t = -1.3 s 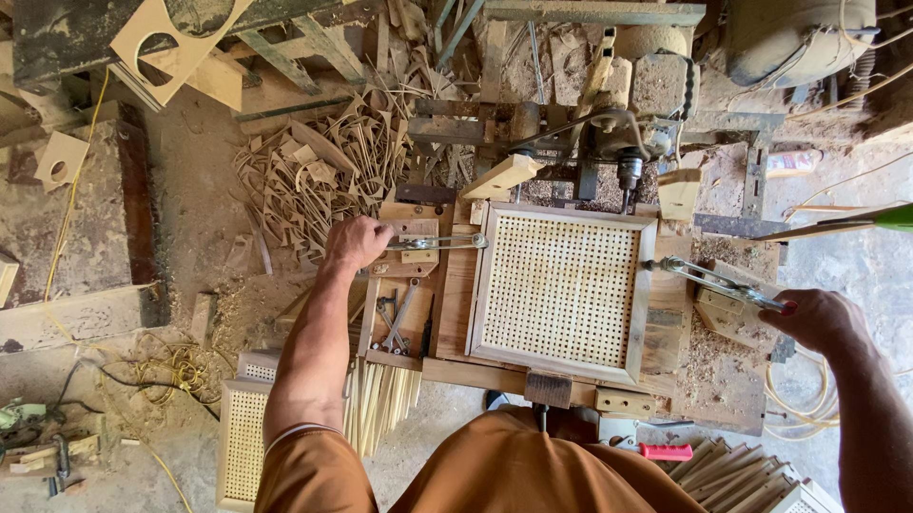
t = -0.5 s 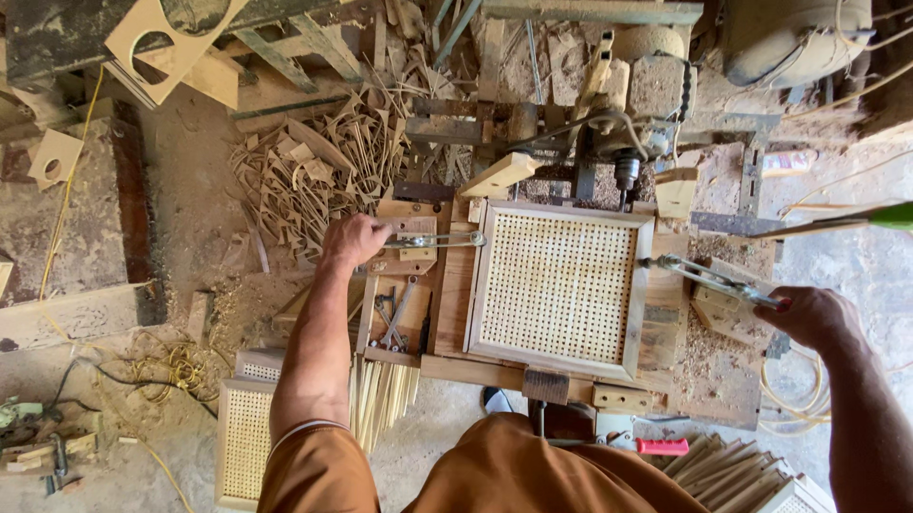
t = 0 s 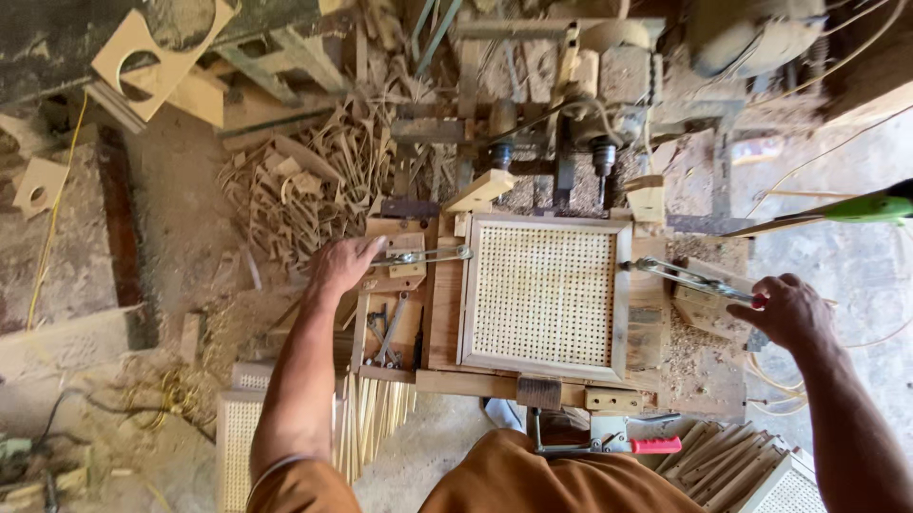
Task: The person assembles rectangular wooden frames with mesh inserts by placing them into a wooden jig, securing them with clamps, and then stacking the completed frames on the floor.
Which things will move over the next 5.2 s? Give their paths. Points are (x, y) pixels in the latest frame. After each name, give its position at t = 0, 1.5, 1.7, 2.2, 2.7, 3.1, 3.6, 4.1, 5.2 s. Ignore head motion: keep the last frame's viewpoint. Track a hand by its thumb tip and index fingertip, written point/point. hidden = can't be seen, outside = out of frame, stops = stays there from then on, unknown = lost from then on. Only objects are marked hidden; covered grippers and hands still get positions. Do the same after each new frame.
wooden frame with cane mesh: (544, 295) (562, 322) (597, 400) (703, 479) (724, 471) outside outside stops
wooden frame with cane mesh: (240, 450) (240, 450) (240, 450) (240, 450) (240, 450) (240, 450) (240, 450) (260, 479) outside
red-handled toggle clamp: (404, 256) (385, 287) stops
red-handled toggle clamp: (702, 282) (779, 340) stops
sliding wooden jig table: (536, 309) (552, 346) stops
left hand: (379, 241)/(362, 265) (485, 343)/(468, 337) (479, 433)/(470, 418) (549, 460)/(551, 443) outside/(672, 479) (581, 470)/(583, 439) (325, 398)/(311, 400) outside outside
right hand: (726, 307)/(751, 294) (647, 457)/(658, 439) (677, 465)/(662, 444) outside outside outside outside (688, 467)/(686, 451) outside

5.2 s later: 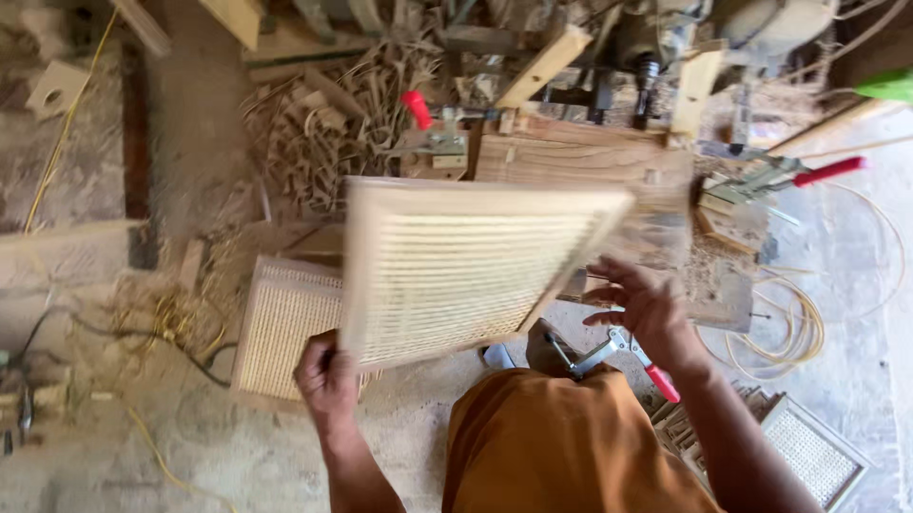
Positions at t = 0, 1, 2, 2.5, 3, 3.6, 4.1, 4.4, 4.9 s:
wooden frame with cane mesh: (464, 271) (595, 205) (572, 198) (576, 194) (577, 199) (571, 212) (567, 201) stops
red-handled toggle clamp: (438, 125) (438, 125) (438, 125) (438, 125) (438, 125) (438, 125) (443, 142) (435, 163) (435, 166)
red-handled toggle clamp: (770, 180) (770, 180) (770, 180) (770, 180) (770, 180) (770, 180) (741, 179) (709, 195) (695, 196)
sliding wooden jig table: (585, 207) (585, 207) (585, 207) (585, 207) (585, 207) (585, 207) (585, 207) (585, 207) (562, 198)
left hand: (333, 340)/(339, 339) (520, 238)/(498, 205) (500, 231)/(495, 198) (566, 197)/(557, 149) (600, 184)/(585, 137) (598, 186)/(583, 136) (423, 102)/(412, 117) (415, 144)/(402, 161) (415, 143)/(404, 157)
right hand: (661, 295)/(603, 266) (654, 261)/(654, 239) (629, 248)/(647, 220) (634, 402)/(671, 337) (664, 387)/(677, 325) (661, 363)/(662, 319) (739, 196)/(793, 133) (732, 217)/(753, 189) (723, 207)/(739, 207)

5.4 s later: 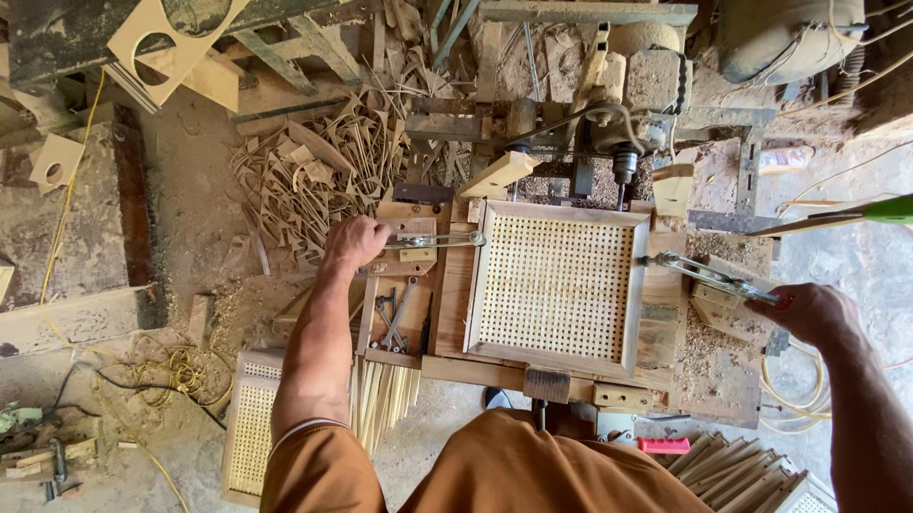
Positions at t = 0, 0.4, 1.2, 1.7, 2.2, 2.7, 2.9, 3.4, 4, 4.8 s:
wooden frame with cane mesh: (555, 289) (555, 289) (555, 289) (555, 289) (555, 289) (555, 289) (555, 289) (553, 292) (577, 350) (565, 361)
red-handled toggle clamp: (411, 241) (413, 240) (416, 238) (416, 238) (421, 231) (421, 245) (428, 245) (392, 289) stops
red-handled toggle clamp: (716, 279) (721, 279) (724, 281) (723, 284) (725, 279) (753, 300) (775, 292) (785, 334) stops
red-handled push clamp with steel plate: (622, 437) (622, 437) (622, 437) (622, 437) (622, 437) (622, 437) (622, 437) (604, 443) (623, 483) (623, 483)
sliding wooden jig table: (549, 304) (552, 300) (558, 300) (557, 301) (560, 295) (559, 319) stops
left hand: (383, 227)/(371, 247) (387, 228)/(375, 248) (392, 224)/(378, 247) (393, 220)/(376, 246) (394, 226)/(376, 246) (376, 214)/(352, 251) (414, 218)/(379, 240) (482, 328)/(459, 318) (491, 385)/(474, 367) (495, 427)/(472, 397)
right hand: (747, 305)/(769, 308) (748, 306)/(767, 305) (751, 309)/(767, 302) (750, 310)/(767, 304) (749, 311)/(764, 307) (805, 337)/(842, 339) (809, 301)/(846, 304) (618, 465)/(634, 453) outside/(735, 497) (649, 427)/(646, 434)

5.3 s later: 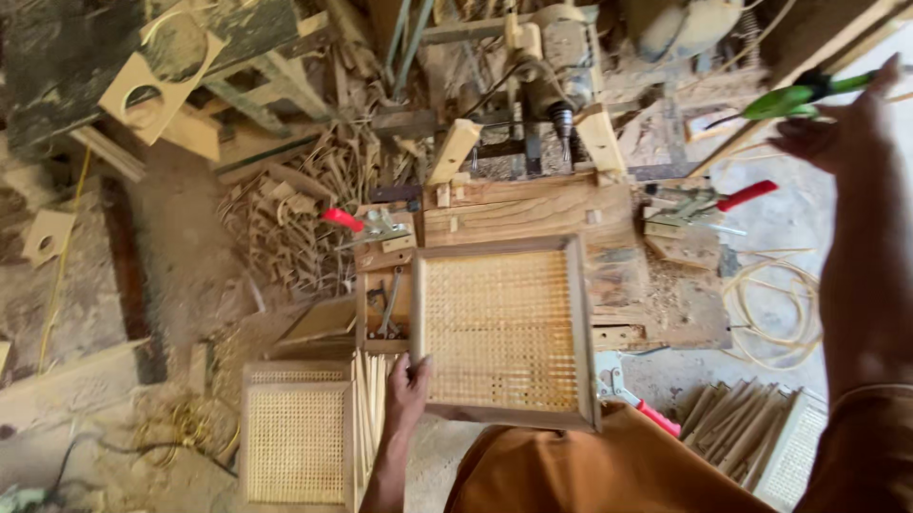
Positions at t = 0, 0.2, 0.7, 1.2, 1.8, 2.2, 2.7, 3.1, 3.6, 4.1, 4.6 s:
wooden frame with cane mesh: (502, 332) (533, 307) (533, 255) (531, 251) (531, 235) (524, 249) (522, 246) (525, 256) stops
red-handled toggle clamp: (699, 205) (699, 205) (699, 205) (699, 205) (699, 205) (699, 205) (699, 205) (699, 205) (662, 224) stops
red-handled push clamp with steel plate: (618, 389) (618, 389) (618, 389) (618, 389) (618, 389) (604, 389) (599, 380) (607, 385) stops
left hand: (424, 362)/(423, 359) (451, 325)/(447, 315) (473, 282)/(461, 286) (477, 280)/(454, 254) (472, 266)/(453, 240) (466, 276)/(446, 248) (464, 277)/(445, 252) (443, 206)/(428, 186) (354, 218)/(340, 243) (357, 229)/(349, 245) (359, 226)/(353, 245)
right hand: (895, 68)/(814, 111) (890, 78)/(837, 103) (617, 305)/(653, 263) (588, 338)/(611, 278) (584, 323)/(607, 268) (625, 422)/(646, 349) (630, 385)/(636, 344) (650, 281)/(674, 224) (690, 245)/(715, 242) (688, 241)/(704, 238) (687, 235)/(710, 241)

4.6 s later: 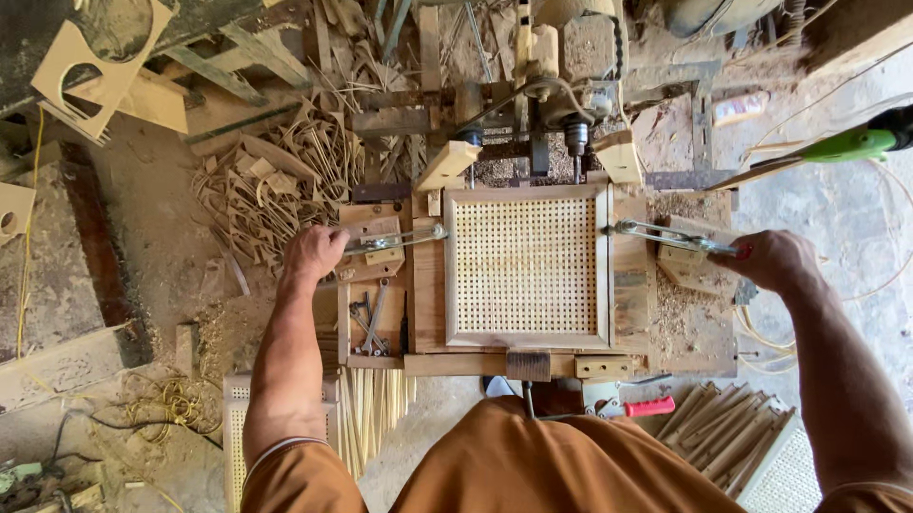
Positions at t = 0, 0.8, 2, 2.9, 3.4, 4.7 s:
wooden frame with cane mesh: (526, 266) (526, 266) (526, 266) (526, 266) (526, 266) (573, 332)
red-handled toggle clamp: (375, 244) (373, 246) (373, 246) (376, 251) (367, 251) (334, 264)
red-handled toggle clamp: (682, 239) (683, 243) (686, 242) (681, 251) (723, 249) (730, 257)
left hand: (342, 237)/(336, 257) (345, 236)/(337, 258) (343, 232)/(332, 259) (348, 236)/(338, 258) (335, 241)/(314, 263) (518, 457)/(512, 433)
right hand: (712, 259)/(736, 265) (711, 263)/(732, 261) (716, 265)/(732, 258) (717, 274)/(736, 265) (766, 275)/(799, 273) (692, 493)/(663, 467)

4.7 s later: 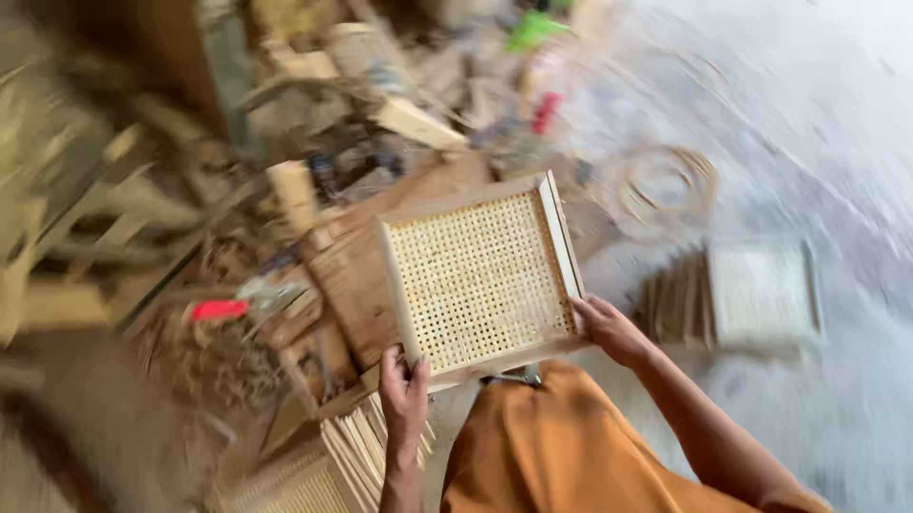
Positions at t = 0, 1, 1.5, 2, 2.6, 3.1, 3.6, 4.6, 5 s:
wooden frame with cane mesh: (482, 281) (739, 289) stops
wooden frame with cane mesh: (297, 493) (297, 493) (297, 493) outside (493, 419) (405, 312) (388, 283) (392, 281) (383, 279)
left hand: (426, 358)/(418, 347) (382, 423)/(381, 421) outside outside outside (360, 382)/(316, 375) (344, 353)/(312, 341) (357, 338)/(324, 321) (347, 342)/(315, 324)
right hand: (586, 304)/(563, 305) (709, 319)/(696, 347) (576, 302)/(587, 297) (561, 286)/(566, 280) (534, 291)/(518, 320) (485, 306)/(462, 279) (455, 274)/(450, 249) (442, 331)/(433, 297) (440, 372)/(427, 352)

